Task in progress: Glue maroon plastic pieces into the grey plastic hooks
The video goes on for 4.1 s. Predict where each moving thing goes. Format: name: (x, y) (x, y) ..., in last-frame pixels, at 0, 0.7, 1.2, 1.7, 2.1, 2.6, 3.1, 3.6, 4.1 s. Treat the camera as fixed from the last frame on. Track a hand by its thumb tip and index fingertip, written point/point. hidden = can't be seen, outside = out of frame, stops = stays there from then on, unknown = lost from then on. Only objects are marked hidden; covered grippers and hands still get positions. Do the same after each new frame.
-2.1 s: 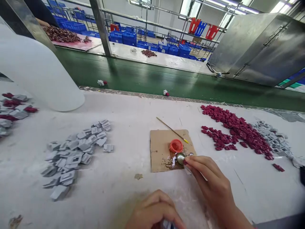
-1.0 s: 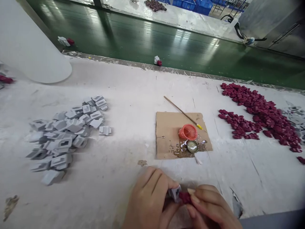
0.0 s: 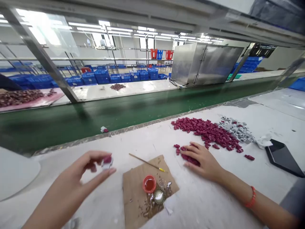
grey plastic hook: (107, 165) (126, 109) hidden hidden hidden hidden hidden hidden hidden
maroon plastic piece: (108, 158) (129, 109) hidden hidden hidden hidden hidden hidden hidden
pile of maroon plastic pieces: (206, 132) (212, 131) (207, 140) (206, 134) (208, 142) (209, 140) (209, 143) (207, 149) (200, 155)
left hand: (110, 168)/(104, 160) (148, 112)/(146, 108) (186, 139)/(187, 137) unknown
right hand: (184, 162)/(180, 152) (180, 121)/(181, 118) (217, 140)/(213, 134) (206, 150)/(205, 141) (228, 132)/(224, 129) (230, 130)/(222, 128) (227, 131)/(218, 129) (225, 134)/(211, 134) (231, 135)/(219, 133)

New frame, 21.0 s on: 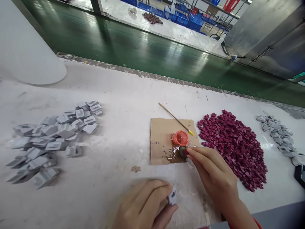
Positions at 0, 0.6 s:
grey plastic hook: (172, 197) (167, 190)
maroon plastic piece: (186, 153) (181, 193)
left hand: (172, 204)/(172, 194) (167, 196)/(166, 192)
right hand: (195, 156)/(186, 152) (187, 191)/(186, 189)

